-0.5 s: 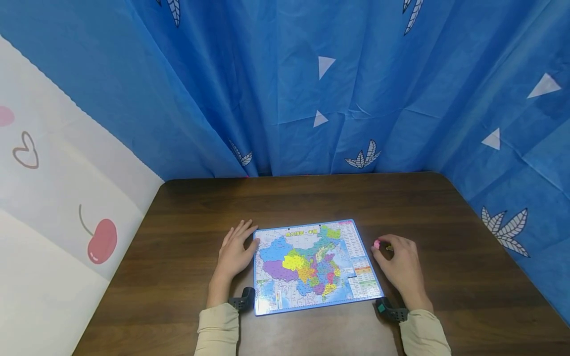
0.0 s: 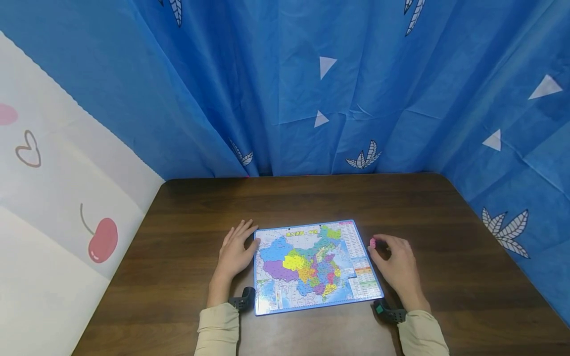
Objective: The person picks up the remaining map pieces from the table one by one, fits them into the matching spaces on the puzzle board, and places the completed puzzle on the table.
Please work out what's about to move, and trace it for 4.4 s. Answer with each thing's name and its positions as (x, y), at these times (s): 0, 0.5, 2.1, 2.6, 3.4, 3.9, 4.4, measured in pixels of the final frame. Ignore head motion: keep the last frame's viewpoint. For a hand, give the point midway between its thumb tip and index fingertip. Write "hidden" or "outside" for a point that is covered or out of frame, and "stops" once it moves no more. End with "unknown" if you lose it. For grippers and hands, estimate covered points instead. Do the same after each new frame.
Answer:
pink map puzzle piece: (372, 243) (366, 243) (348, 246) (340, 250) (329, 255) (323, 256) (320, 257)
right hand: (375, 246) (369, 247) (348, 249) (340, 253) (327, 259) (322, 261) (319, 264)

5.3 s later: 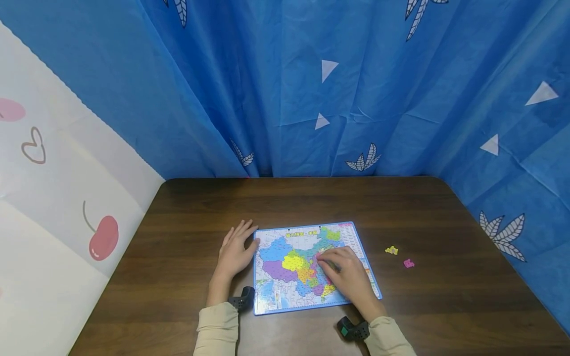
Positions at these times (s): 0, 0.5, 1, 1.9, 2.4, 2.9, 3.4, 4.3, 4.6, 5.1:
right hand: (317, 265) (316, 264) (317, 264) (323, 262) (327, 260) (338, 254) (349, 250) (365, 245) (369, 244) (377, 243)

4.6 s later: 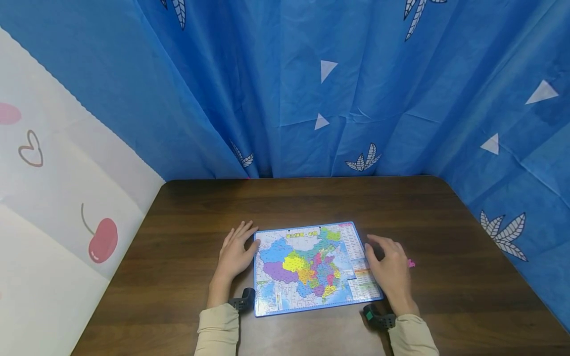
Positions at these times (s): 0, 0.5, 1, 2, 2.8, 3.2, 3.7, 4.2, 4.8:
right hand: (369, 244) (377, 243) (385, 244) (391, 246) (390, 249) (391, 248) (392, 248) (391, 247) (383, 244)

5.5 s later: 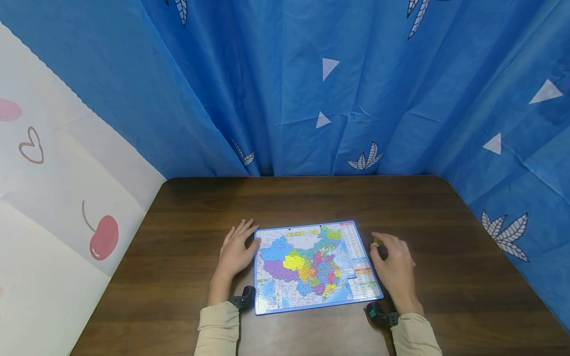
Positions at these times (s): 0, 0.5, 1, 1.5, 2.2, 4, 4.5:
yellow map puzzle piece: (376, 243) (373, 243) (368, 243) (361, 244) (352, 245) (335, 250) (329, 252)
right hand: (375, 244) (372, 244) (366, 245) (359, 245) (350, 247) (331, 253) (328, 255)

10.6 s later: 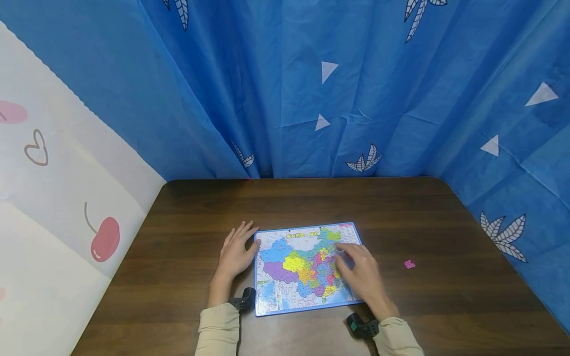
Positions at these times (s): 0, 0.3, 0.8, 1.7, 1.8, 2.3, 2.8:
right hand: (335, 255) (341, 253) (352, 250) (372, 247) (376, 247) (386, 249) (391, 253)

